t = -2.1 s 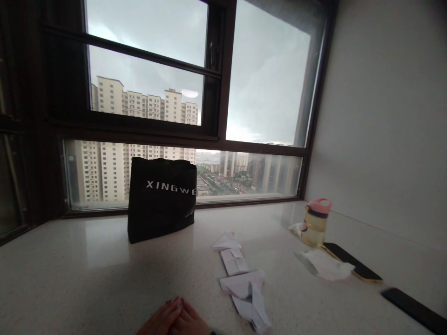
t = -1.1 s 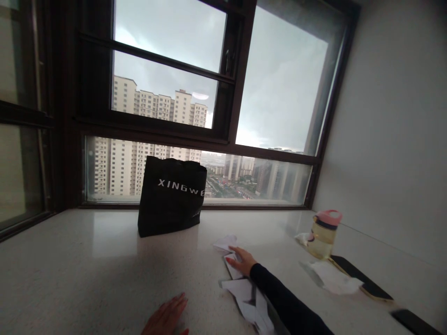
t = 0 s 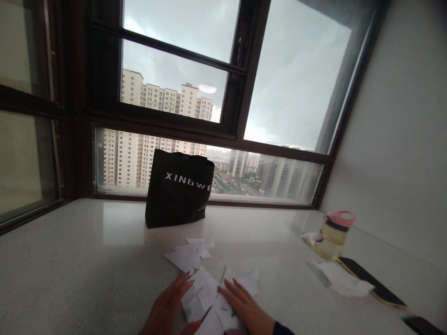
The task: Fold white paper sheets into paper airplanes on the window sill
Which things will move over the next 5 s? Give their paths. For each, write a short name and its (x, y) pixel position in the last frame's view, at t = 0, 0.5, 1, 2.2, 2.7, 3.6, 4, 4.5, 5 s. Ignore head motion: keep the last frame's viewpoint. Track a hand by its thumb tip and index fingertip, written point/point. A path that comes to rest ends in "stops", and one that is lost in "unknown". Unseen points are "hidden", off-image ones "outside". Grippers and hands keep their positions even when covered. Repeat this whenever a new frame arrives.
pile of folded white papers: (208, 296) (190, 285) (188, 282) (186, 286) (186, 287) (185, 285) (188, 292) (183, 297) (183, 303)
left hand: (195, 325)/(192, 285) (189, 327)/(189, 284) (191, 328)/(191, 288) (167, 294)/(169, 271) (171, 295)/(176, 272) (167, 286)/(171, 267) (170, 285)/(175, 268) (168, 264)/(175, 253) (161, 248)/(170, 238)
right hand: outside/(219, 291) (201, 255)/(203, 241) (204, 253)/(199, 247) (196, 311)/(190, 286) (196, 329)/(193, 285) (201, 319)/(193, 285) (211, 292)/(210, 266) outside/(190, 289) (201, 319)/(192, 294)

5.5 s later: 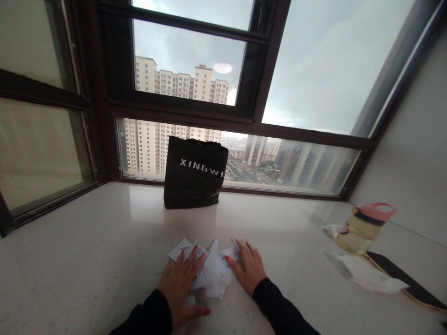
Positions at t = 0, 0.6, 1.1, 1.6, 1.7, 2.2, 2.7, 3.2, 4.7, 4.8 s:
pile of folded white papers: (207, 270) (204, 265) (208, 265) (192, 270) (192, 271) (199, 263) (201, 268) stops
left hand: (209, 313)/(203, 258) (198, 276)/(198, 251) (199, 280)/(200, 251) (159, 245)/(165, 232) (163, 248)/(167, 234) (189, 267)/(192, 251) (188, 268)/(192, 250) (189, 267)/(194, 252) (183, 263)/(181, 244) (189, 271)/(186, 248)
right hand: (227, 261)/(231, 243) (229, 252)/(235, 237) (231, 252)/(230, 242) (218, 279)/(210, 263) (221, 275)/(215, 254) (217, 276)/(211, 270) (222, 270)/(218, 248) (228, 264)/(225, 247) (229, 265)/(228, 245) (221, 277)/(222, 252)

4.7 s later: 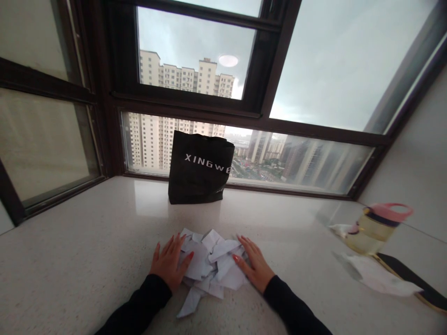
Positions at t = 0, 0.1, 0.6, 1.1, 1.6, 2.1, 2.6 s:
pile of folded white papers: (208, 264) (208, 266) (210, 271) (196, 267) (153, 254) (139, 248) (142, 252)
left hand: (189, 257)/(186, 239) (194, 265)/(192, 242) (204, 273)/(211, 250) (247, 294)/(247, 271) (192, 262)/(197, 249) (173, 252)/(180, 242) (204, 278)/(205, 251)
right hand: (234, 261)/(234, 242) (227, 273)/(227, 248) (235, 257)/(228, 245) (242, 252)/(236, 241) (243, 258)/(235, 242) (243, 258)/(234, 241) (236, 257)/(230, 242)

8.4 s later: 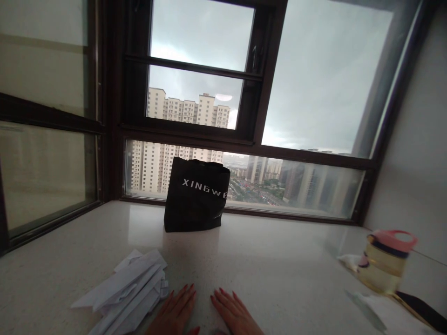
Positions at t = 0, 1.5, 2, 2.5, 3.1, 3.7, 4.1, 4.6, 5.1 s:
right hand: (215, 334)/(208, 300) (216, 328)/(209, 301) (217, 327)/(211, 301) (215, 331)/(211, 300) outside/(210, 300) outside/(212, 301) (215, 331)/(212, 300) (215, 333)/(212, 300) (215, 334)/(211, 300)

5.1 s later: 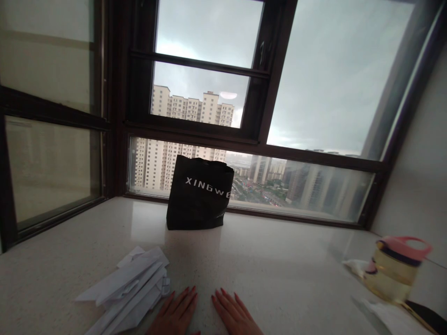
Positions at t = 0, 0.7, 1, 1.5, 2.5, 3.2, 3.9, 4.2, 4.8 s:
pile of folded white papers: (133, 288) (133, 288) (133, 288) (133, 288) (144, 293) (181, 307) (182, 311) (183, 311) (168, 303)
white paper airplane: hidden hidden hidden hidden hidden hidden (187, 291) (186, 298) (209, 315)
left hand: (199, 334)/(200, 300) (199, 334)/(200, 300) (199, 333)/(198, 299) (196, 332)/(199, 300) (155, 279)/(151, 262) (179, 280)/(179, 262) (174, 310)/(182, 297) (174, 293)/(181, 291) (195, 295)/(201, 310)
right hand: (216, 334)/(212, 300) (216, 332)/(212, 300) (216, 330)/(210, 299) (216, 334)/(213, 300) outside/(210, 299) outside/(201, 303) (215, 322)/(211, 293) (219, 317)/(215, 290) (223, 302)/(221, 312)

